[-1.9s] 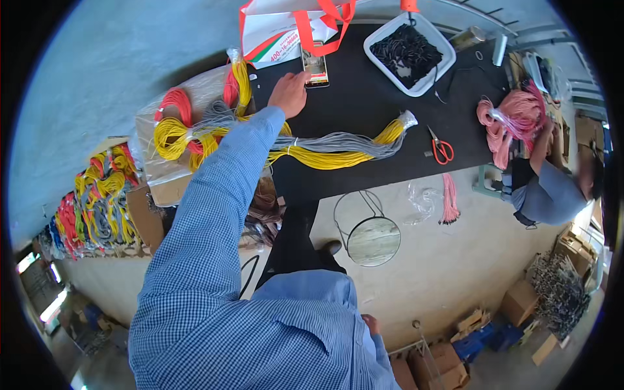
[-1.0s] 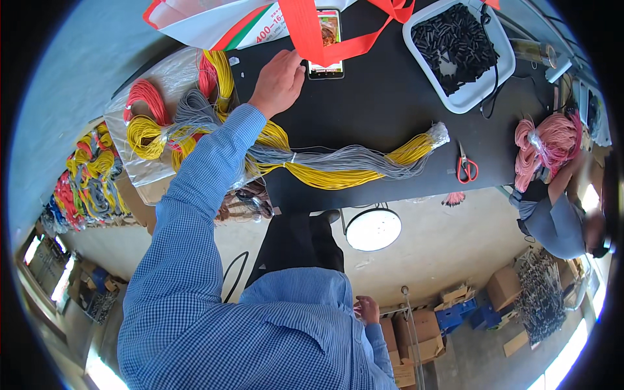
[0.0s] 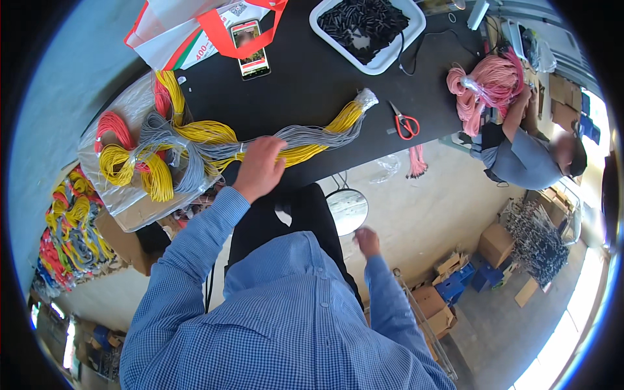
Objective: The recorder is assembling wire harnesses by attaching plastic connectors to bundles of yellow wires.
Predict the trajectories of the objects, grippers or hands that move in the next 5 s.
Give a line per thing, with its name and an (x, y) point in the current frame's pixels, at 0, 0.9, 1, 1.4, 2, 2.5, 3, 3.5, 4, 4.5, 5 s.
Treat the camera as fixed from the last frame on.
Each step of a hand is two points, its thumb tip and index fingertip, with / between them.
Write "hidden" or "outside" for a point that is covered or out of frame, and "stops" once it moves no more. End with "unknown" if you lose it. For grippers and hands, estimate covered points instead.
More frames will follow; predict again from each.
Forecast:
yellow and gray wire bundle: (242, 149) (280, 153) (277, 158) (239, 186) (221, 197) (229, 195) (236, 192) (235, 191) (232, 196) (236, 192) (226, 182)
left hand: (282, 157)/(284, 143) (368, 151)/(346, 112) (358, 153)/(333, 120) (312, 168)/(290, 133) (281, 183)/(263, 152) (287, 178)/(262, 151) (297, 172)/(271, 155) (299, 171)/(271, 153) (299, 183)/(274, 157) (299, 179)/(275, 152) (288, 192)/(276, 166)
right hand: (358, 229)/(355, 232) (353, 125)/(350, 113) (348, 118)/(349, 105) (318, 148)/(301, 129) (255, 172)/(262, 153) (284, 139)/(288, 140) (306, 137)/(302, 135) (324, 108)/(328, 105) (318, 108)/(312, 109) (306, 108)/(306, 111) (297, 129)/(292, 126)

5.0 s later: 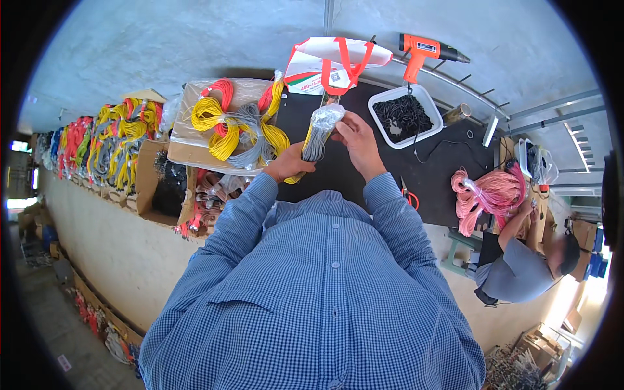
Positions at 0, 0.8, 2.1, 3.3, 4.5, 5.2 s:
yellow and gray wire bundle: (278, 154) (281, 169) (291, 175) (287, 175) (283, 160) (281, 167)
torn strip of clear plastic wrap: hidden hidden (384, 140) (369, 163) (353, 157) (349, 148)
left hand: (314, 168)/(315, 154) (327, 178)/(323, 162) (339, 187)/(337, 174) (331, 189)/(332, 176) (320, 173)/(324, 157) (328, 164)/(322, 151)
right hand: (340, 119)/(338, 119) (361, 135)/(358, 138) (388, 136)/(382, 141) (365, 159)/(368, 163) (351, 145)/(348, 147) (347, 129)/(348, 132)

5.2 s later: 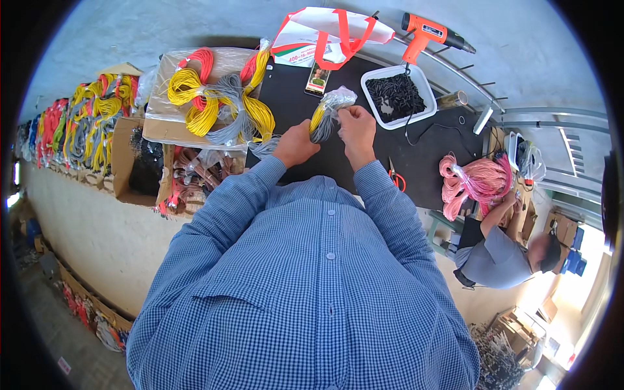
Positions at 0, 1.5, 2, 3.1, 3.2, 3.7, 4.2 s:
yellow and gray wire bundle: (264, 146) (271, 160) (273, 159) (271, 148) (274, 151) (277, 169) (275, 172)
torn strip of clear plastic wrap: (340, 130) (313, 105) (324, 99) (357, 146) (362, 149) hidden hidden
left hand: (316, 145)/(309, 130) (313, 187)/(307, 168) (320, 182)/(315, 164) (316, 173)/(313, 155) (316, 177)/(315, 157) (316, 191)/(320, 180) (314, 195)/(318, 185)
right hand: (339, 109)/(340, 112) (323, 100)/(318, 90) (330, 96)/(322, 88) (346, 126)/(341, 125) (349, 129)/(344, 130) (360, 166)/(359, 167) (361, 172)/(363, 171)

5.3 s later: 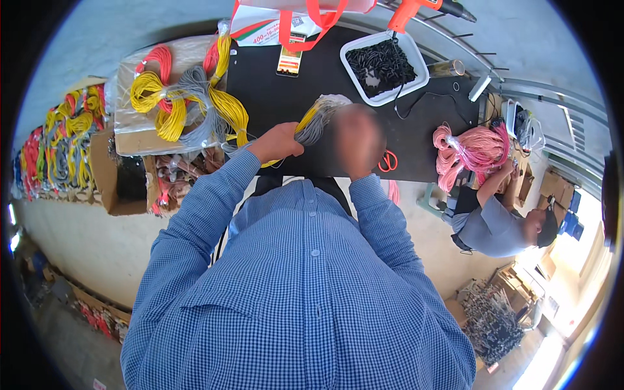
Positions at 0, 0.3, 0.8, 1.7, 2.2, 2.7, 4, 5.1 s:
yellow and gray wire bundle: (244, 144) (241, 141) (240, 145) (247, 156) (238, 158) (232, 161) (255, 154) (252, 141)
red-handled scissors: (388, 160) (388, 160) (388, 160) (388, 160) (388, 160) (388, 160) (378, 149) (338, 144)
torn strip of clear plastic wrap: hidden (327, 136) (307, 139) (297, 126) (266, 135) (259, 128) (350, 140) (350, 140)
left hand: (300, 151)/(297, 137) (293, 146)/(292, 133) (293, 143)/(290, 128) (264, 145)/(270, 130) (246, 153)/(256, 133) (232, 159)/(246, 137) (265, 145)/(270, 131) (306, 144)/(304, 134)
right hand: (340, 114)/(348, 115) (329, 105)/(331, 105) (310, 105)/(310, 108) (301, 100)/(302, 93) (265, 97)/(264, 96) (256, 94)/(254, 94) (377, 161)/(390, 149) (327, 146)/(320, 143)

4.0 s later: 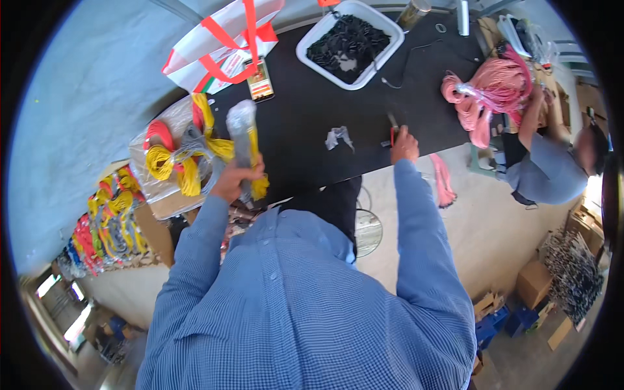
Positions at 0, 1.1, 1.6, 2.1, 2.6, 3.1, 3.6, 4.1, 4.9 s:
yellow and gray wire bundle: (253, 185) (254, 173) (255, 173) stops
red-handled scissors: (394, 131) (318, 148) (310, 144) (308, 145) (315, 152) (311, 155) (309, 154) (309, 151) (305, 160)
left hand: (259, 174)/(261, 159) (304, 157)/(302, 147) (304, 155)/(298, 146) (304, 151)/(296, 143) (304, 151)/(297, 143) (303, 154)/(295, 145) (303, 152)/(295, 145) (306, 154)/(298, 148) (312, 149)/(297, 148)
right hand: (398, 144)/(407, 126) (316, 153)/(311, 152) (311, 149)/(307, 146) (309, 145)/(307, 145) (318, 149)/(314, 149) (316, 156)/(315, 159) (317, 156)/(312, 154) (314, 148)/(314, 145) (311, 151)/(305, 151)

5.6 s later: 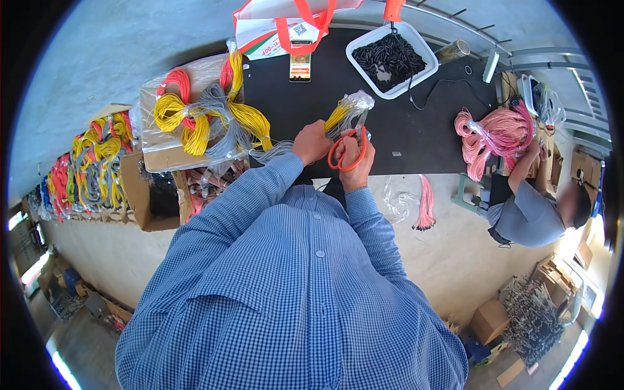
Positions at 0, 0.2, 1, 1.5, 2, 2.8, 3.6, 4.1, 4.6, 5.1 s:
yellow and gray wire bundle: (276, 150) (277, 150) (280, 160) (267, 158) (267, 159) (267, 163) (264, 166) (263, 169) (260, 165) (260, 158)
red-handled scissors: (352, 141) (356, 144) (407, 135) stops
left hand: (331, 139)/(323, 133) (330, 138)/(325, 132) (312, 143)/(304, 138) (314, 140)/(304, 134) (315, 142)/(307, 135) (316, 153)/(312, 145) (309, 157)/(305, 151) (308, 153)/(302, 146) (306, 149)/(298, 142) (301, 143)/(294, 135)
right hand: (348, 139)/(342, 136) (352, 140)/(347, 138) (398, 129)/(400, 130) (331, 104)/(338, 105) (330, 104)/(332, 110) (337, 118)/(338, 109) (346, 101)/(344, 102) (357, 104)/(358, 109) (328, 112)/(338, 113) (330, 109)/(337, 109)

